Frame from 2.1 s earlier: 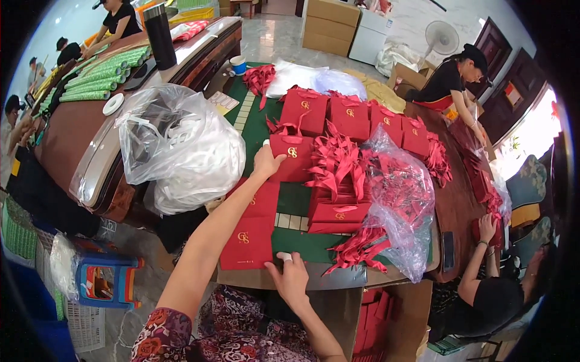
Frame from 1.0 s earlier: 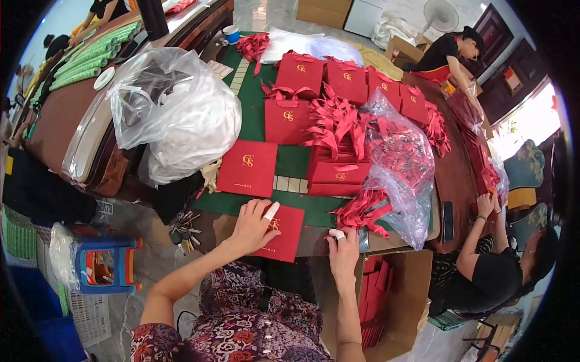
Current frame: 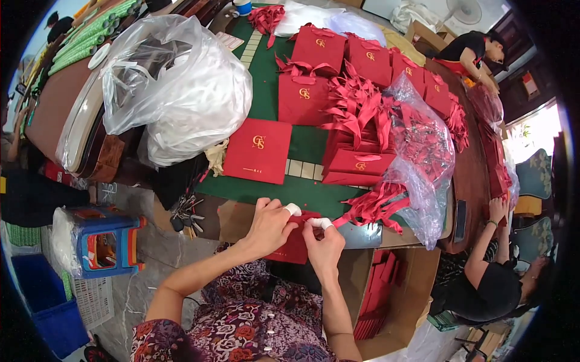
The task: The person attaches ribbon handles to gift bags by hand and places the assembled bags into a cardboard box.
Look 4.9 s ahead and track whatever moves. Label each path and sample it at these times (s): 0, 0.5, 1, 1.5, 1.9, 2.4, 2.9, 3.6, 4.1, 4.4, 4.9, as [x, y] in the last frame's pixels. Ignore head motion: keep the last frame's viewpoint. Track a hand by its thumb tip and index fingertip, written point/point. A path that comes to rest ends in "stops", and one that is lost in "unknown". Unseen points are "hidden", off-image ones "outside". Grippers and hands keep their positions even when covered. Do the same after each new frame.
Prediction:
red gift bag with gold logo: [292, 239] [294, 238] [294, 240] [292, 240] [293, 243] [283, 242] [275, 237] [272, 229] [274, 229] [274, 227] [270, 232]
red ribbon handle: [339, 222] [336, 223] [337, 226] [304, 222] [303, 228] [303, 230] [309, 216] [298, 211] [301, 222] [301, 220] [295, 210]
left hand: [295, 228]/[297, 214] [296, 227]/[300, 220] [293, 231]/[298, 222] [290, 228]/[293, 219] [298, 233]/[296, 226] [294, 236]/[295, 231] [285, 217]/[282, 209] [300, 248]/[306, 247] [285, 234]/[294, 240] [285, 239]/[294, 247] [258, 213]/[259, 196]
right hand: [307, 224]/[312, 222] [305, 226]/[310, 224] [303, 229]/[309, 225] [304, 227]/[307, 221] [312, 221]/[313, 216] [300, 224]/[300, 222] [340, 216]/[340, 209] [302, 213]/[305, 211] [297, 248]/[314, 245] [287, 254]/[290, 245] [278, 223]/[281, 217]

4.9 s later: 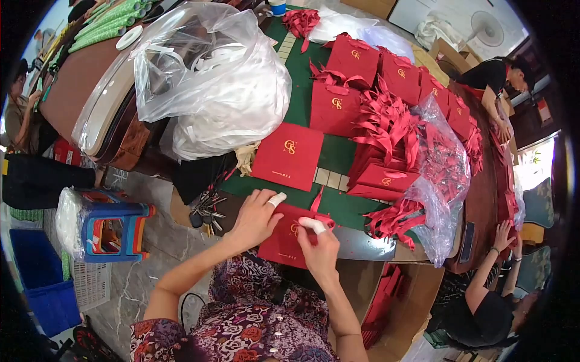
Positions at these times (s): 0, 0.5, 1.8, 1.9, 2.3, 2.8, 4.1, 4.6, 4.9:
red gift bag with gold logo: [290, 236] [290, 242] [304, 250] [306, 250] [304, 252] [308, 254] [310, 253] [316, 261] [306, 262]
red ribbon handle: [319, 217] [317, 218] [329, 253] [332, 255] [342, 260] [335, 231] [352, 236] [365, 234] [356, 235]
left hand: [280, 217]/[283, 200] [281, 218]/[285, 212] [301, 238]/[305, 232] [301, 239]/[305, 233] [302, 241]/[305, 235] [305, 233]/[305, 224] [328, 219]/[326, 208] [304, 266]/[310, 230] [294, 261]/[297, 230]
right hand: [301, 229]/[304, 223] [293, 223]/[297, 219] [313, 226]/[311, 223] [312, 229]/[310, 225] [311, 233]/[308, 230] [329, 197]/[329, 199] [339, 212]/[339, 209] [366, 203]/[363, 203] [358, 207]/[358, 203]

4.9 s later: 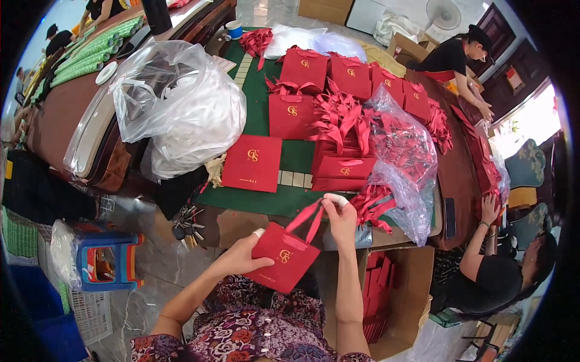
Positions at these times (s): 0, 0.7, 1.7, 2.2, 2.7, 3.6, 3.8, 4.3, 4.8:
red gift bag with gold logo: [283, 259] [276, 238] [283, 243] [283, 245] [285, 246] [284, 246] [281, 247] [272, 236] [268, 231]
red ribbon handle: [310, 216] [280, 194] stops
red ribbon handle: hidden hidden [327, 220] [327, 220] [329, 223] [303, 238] [308, 234] [304, 222] [294, 236]
left hand: [271, 259]/[269, 230] [284, 255]/[282, 229] [283, 232]/[286, 220] [280, 229]/[286, 221] [286, 232]/[290, 224] [293, 240]/[293, 233] [293, 243]/[292, 237] [286, 218]/[282, 208] [294, 245]/[297, 249]
right hand: [323, 200]/[323, 197] [316, 221]/[318, 213] [296, 230]/[300, 227] [295, 231]/[297, 228] [295, 231]/[302, 228] [297, 230]/[296, 229] [310, 204]/[312, 204] [326, 230]/[326, 225] [295, 218]/[298, 217]

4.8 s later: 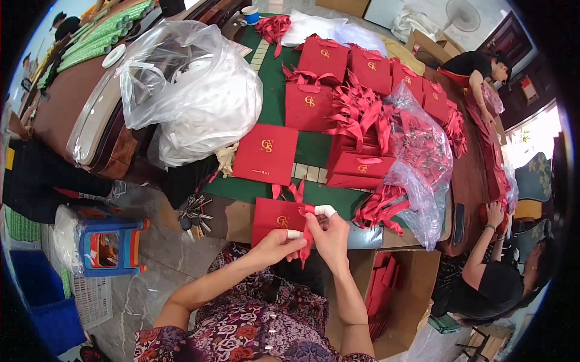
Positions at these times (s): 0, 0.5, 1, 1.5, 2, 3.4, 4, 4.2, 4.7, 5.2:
red gift bag with gold logo: [279, 226] [280, 225] [278, 228] [277, 231] [292, 233] [298, 249] [294, 250] [294, 250] [297, 247] [298, 242]
red ribbon handle: [290, 191] [290, 191] [290, 191] [290, 191] [290, 191] [290, 191] [290, 191] [290, 191] [290, 191] [306, 202]
red ribbon handle: [306, 233] [301, 217] [299, 210] [295, 208] [306, 211] [317, 226] [315, 219] [313, 218] [316, 218] [319, 221]
left hand: [305, 242]/[308, 247] [295, 234]/[302, 237] [265, 212]/[264, 196] [267, 217]/[269, 208] [272, 215]/[273, 212] [298, 228]/[289, 223] [307, 213]/[304, 206] [306, 212]/[303, 206] [310, 210]/[306, 208] [307, 216]/[301, 204]
right hand: [309, 214]/[312, 213] [293, 252]/[292, 242] [284, 225]/[286, 220] [281, 219]/[284, 219] [278, 222]/[285, 221] [328, 198]/[329, 197] [316, 208]/[321, 207] [320, 208]/[324, 207] [319, 208]/[318, 204] [320, 211]/[316, 209]

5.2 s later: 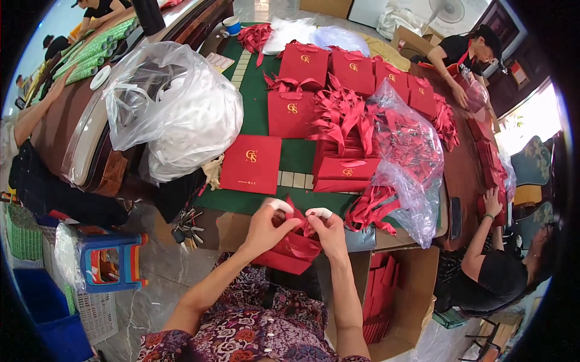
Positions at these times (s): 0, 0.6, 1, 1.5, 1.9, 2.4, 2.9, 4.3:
red gift bag with gold logo: [289, 248] [283, 257] [275, 141] [288, 108] [290, 117] stops
red gift bag with gold logo: [251, 163] [251, 163] [251, 163] [251, 163] [251, 163] [251, 176] [275, 233] [275, 225]
red ribbon handle: [294, 208] [301, 222] [274, 84] [293, 70] [289, 82] stops
red ribbon handle: [306, 226] [315, 221] [279, 93] [297, 75] [295, 87] stops
left hand: [297, 222]/[290, 210] [276, 257]/[278, 224] [257, 136]/[255, 122] [276, 98]/[267, 90] [277, 112]/[261, 97] [255, 207]/[255, 190] [266, 249]/[273, 241] [279, 218]/[277, 197]
right hand: [309, 216]/[305, 214] [327, 197]/[326, 192] [317, 223]/[317, 217] [315, 226]/[314, 218] [309, 222]/[309, 212] [280, 206]/[276, 193] [309, 253]/[305, 246] [332, 208]/[338, 212]

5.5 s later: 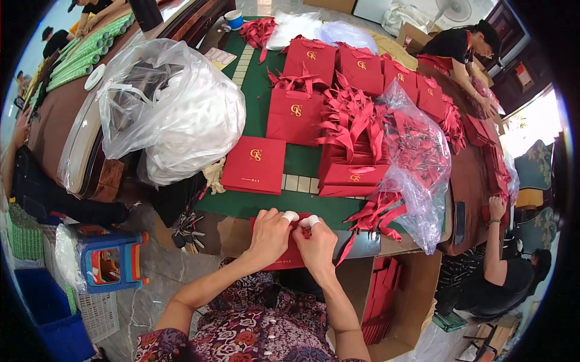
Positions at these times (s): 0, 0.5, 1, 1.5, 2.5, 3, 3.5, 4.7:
red gift bag with gold logo: [286, 244] [288, 246] [287, 250] [282, 242] [273, 239] [281, 246] [282, 250] [291, 258]
red ribbon handle: [345, 249] [347, 248] [313, 259] [313, 265] [313, 243] [306, 212] [306, 215] [322, 219]
left hand: [290, 226]/[295, 217] [290, 228]/[294, 220] [293, 235]/[296, 226] [297, 240]/[303, 236] [259, 224]/[257, 206] [272, 234]/[269, 218] [269, 228]/[270, 226] [288, 244]/[288, 233]
right hand: [300, 227]/[304, 224] [302, 230]/[307, 226] [312, 224]/[313, 220] [304, 230]/[302, 229] [355, 243]/[358, 245] [284, 234]/[286, 228] [279, 235]/[287, 235] [297, 229]/[299, 228]

